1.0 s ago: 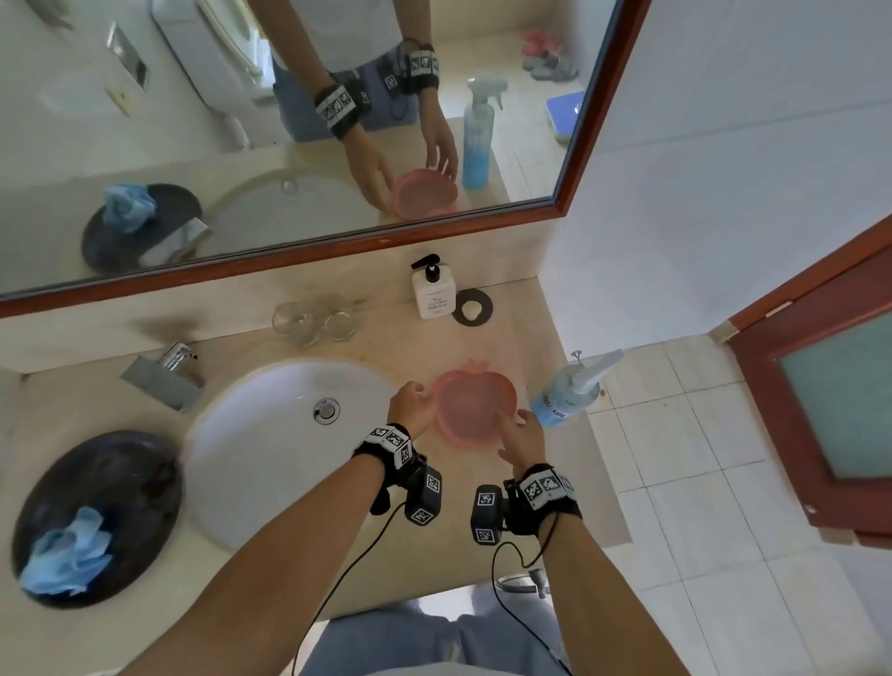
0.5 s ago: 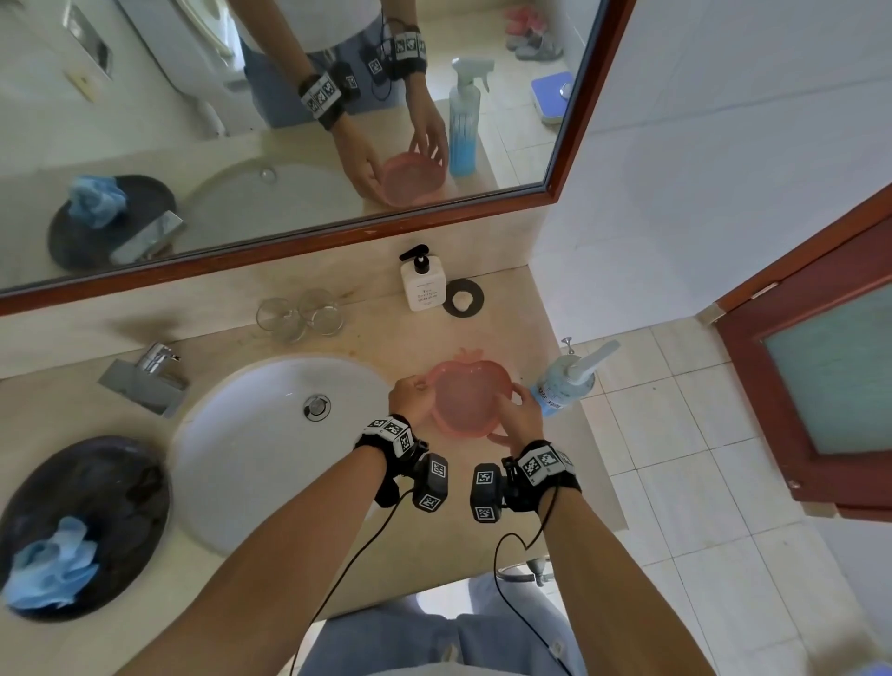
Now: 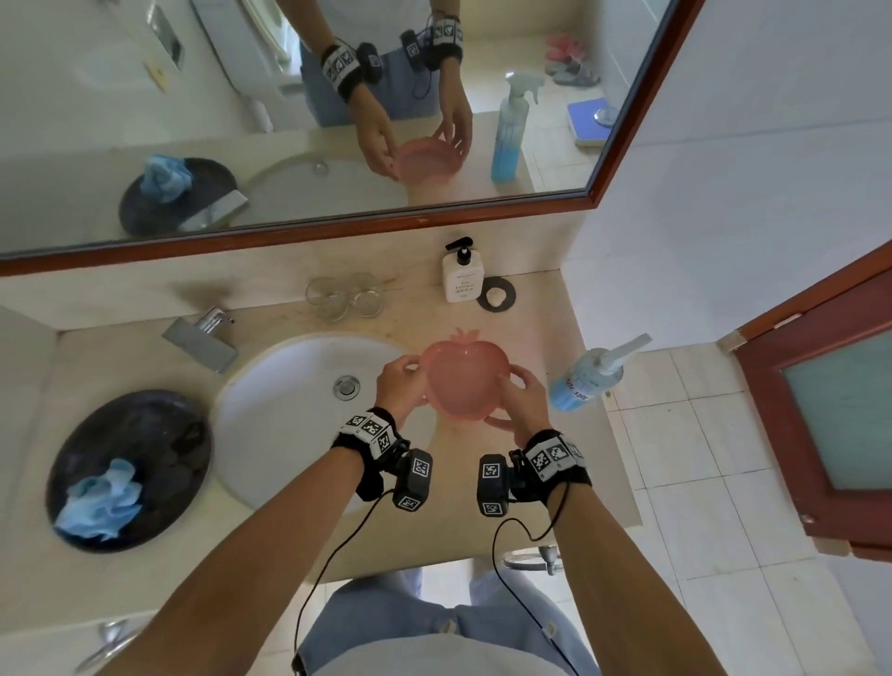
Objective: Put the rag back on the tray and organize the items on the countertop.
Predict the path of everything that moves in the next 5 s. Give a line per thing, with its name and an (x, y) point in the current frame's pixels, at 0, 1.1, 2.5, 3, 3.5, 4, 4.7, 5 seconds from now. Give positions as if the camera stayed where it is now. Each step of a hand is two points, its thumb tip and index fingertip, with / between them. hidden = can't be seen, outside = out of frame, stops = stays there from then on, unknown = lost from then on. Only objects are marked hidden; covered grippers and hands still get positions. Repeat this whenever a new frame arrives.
pink apple-shaped dish: (466, 378) (179, 438) (127, 435) (118, 433) stops
spray bottle with blue liquid: (588, 378) (588, 378) (588, 378) (588, 378) (588, 378) (581, 372) (397, 353) (229, 402)
left hand: (431, 360)/(427, 360) (104, 464)/(106, 457) (52, 456)/(57, 467) (111, 413)/(108, 383) (446, 422)/(449, 388) (539, 412)/(529, 371) (382, 410)/(356, 381) (211, 458)/(181, 442)
right hand: (494, 378)/(501, 367) (193, 419)/(207, 405) (113, 419)/(138, 413) (222, 372)/(236, 358) (537, 399)/(552, 401) (562, 378)/(604, 363) (350, 372)/(379, 341) (143, 434)/(180, 393)

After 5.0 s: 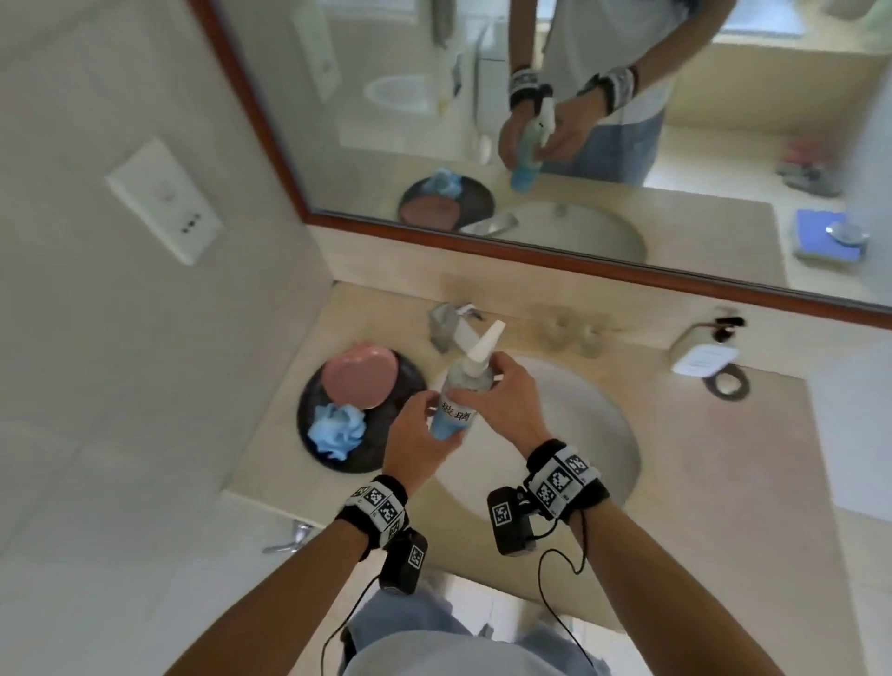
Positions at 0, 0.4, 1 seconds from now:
spray bottle with blue liquid: (464, 386) (405, 395) (395, 394)
left hand: (466, 429)/(442, 405) (398, 422)/(381, 404) (393, 443)/(379, 423)
right hand: (447, 389)/(472, 366) (370, 403)/(398, 375) (363, 413)/(394, 371)

